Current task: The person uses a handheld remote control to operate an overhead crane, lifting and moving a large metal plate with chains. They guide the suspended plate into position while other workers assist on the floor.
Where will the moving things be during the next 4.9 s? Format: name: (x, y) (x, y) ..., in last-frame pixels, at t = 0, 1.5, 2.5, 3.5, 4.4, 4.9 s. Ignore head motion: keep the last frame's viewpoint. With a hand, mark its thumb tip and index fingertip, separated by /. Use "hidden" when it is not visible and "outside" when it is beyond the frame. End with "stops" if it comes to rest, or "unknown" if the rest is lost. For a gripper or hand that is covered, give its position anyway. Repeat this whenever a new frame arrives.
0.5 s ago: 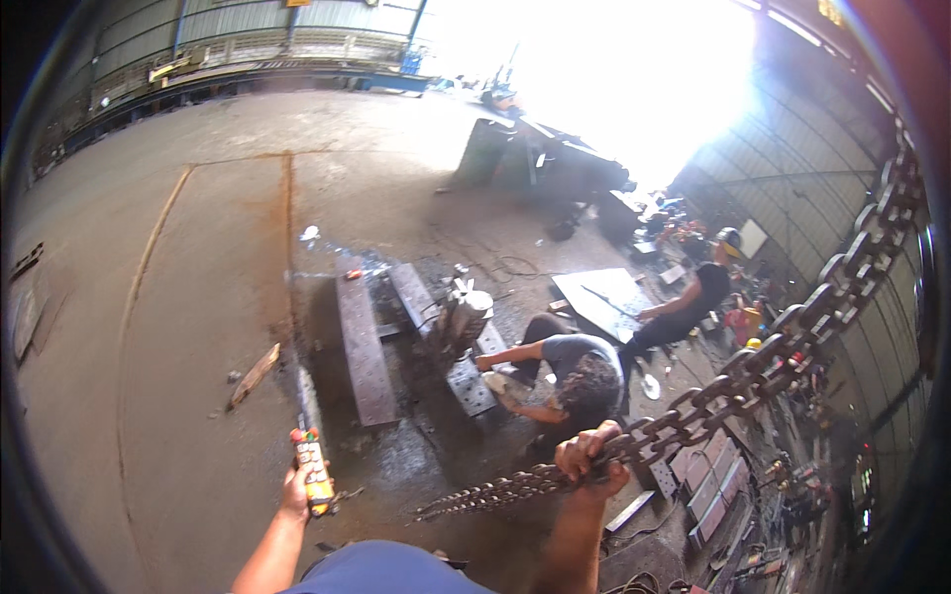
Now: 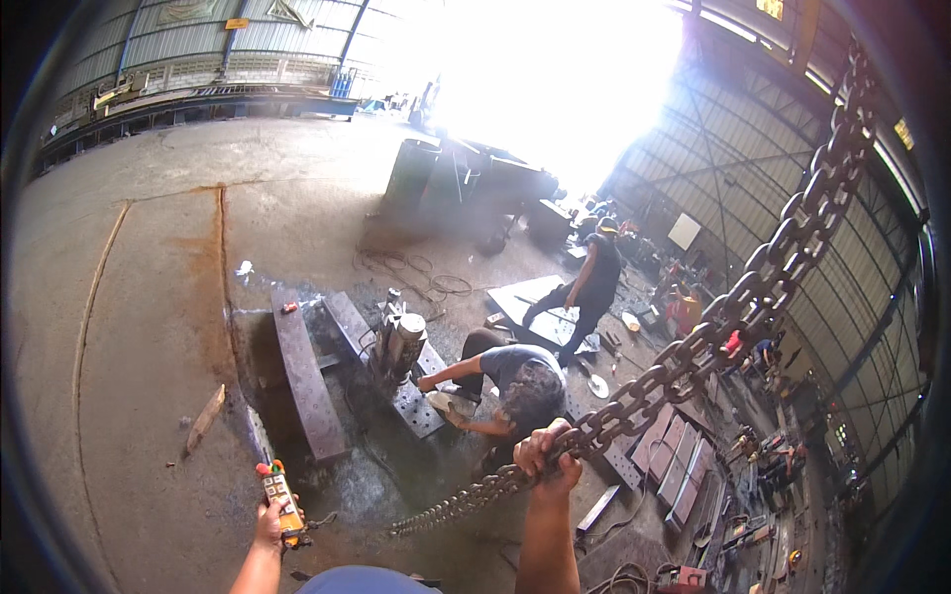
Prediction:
yellow crane remote control: (282, 503) (292, 515) (268, 511) (245, 534) (222, 488) (186, 411)
steel lifting chains: (617, 416) (563, 571) (662, 533) (560, 530) (458, 420) (386, 330)
left hand: (283, 501)/(285, 491) (296, 508)/(297, 504) (268, 506)/(272, 503) (243, 526)/(247, 524) (220, 478)/(222, 479) (184, 401)/(187, 403)
right hand: (571, 456)/(549, 445) (678, 560)/(667, 540) (657, 544)/(646, 527) (582, 508)/(602, 491) (482, 392)/(487, 380) (441, 288)/(436, 297)

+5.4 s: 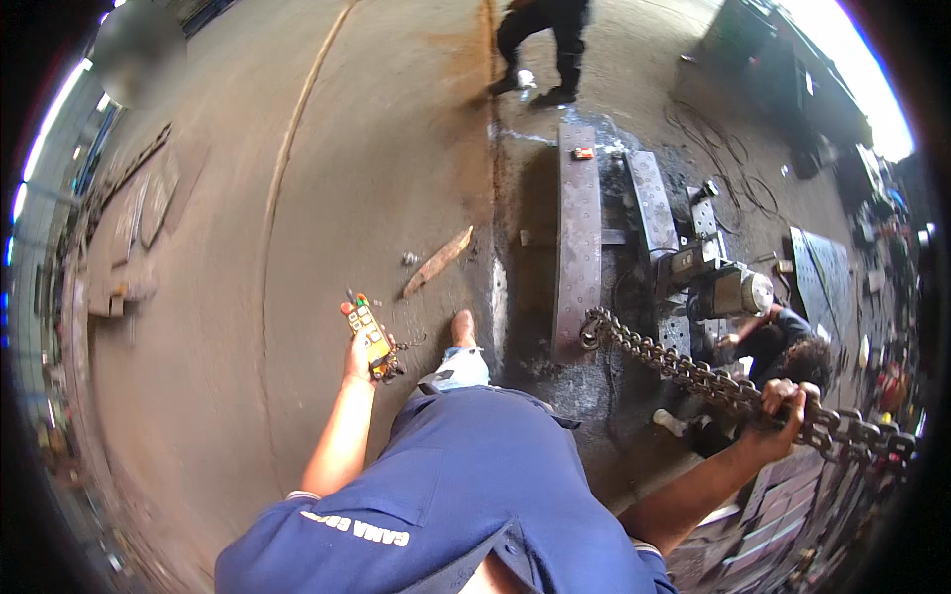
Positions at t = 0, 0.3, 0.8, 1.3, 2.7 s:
yellow crane remote control: (371, 337) (382, 223) (424, 188) (464, 103) (560, 48)
steel lifting chains: (728, 392) (730, 306) (709, 230) (721, 167) (686, 175)
left hand: (366, 321)/(374, 320) (383, 211)/(389, 211) (429, 181)/(428, 179) (471, 100)/(469, 99) (566, 47)/(569, 50)
right hand: (800, 397)/(798, 389) (789, 290)/(788, 291) (775, 203)/(774, 203) (767, 168)/(766, 174) (716, 173)/(713, 184)

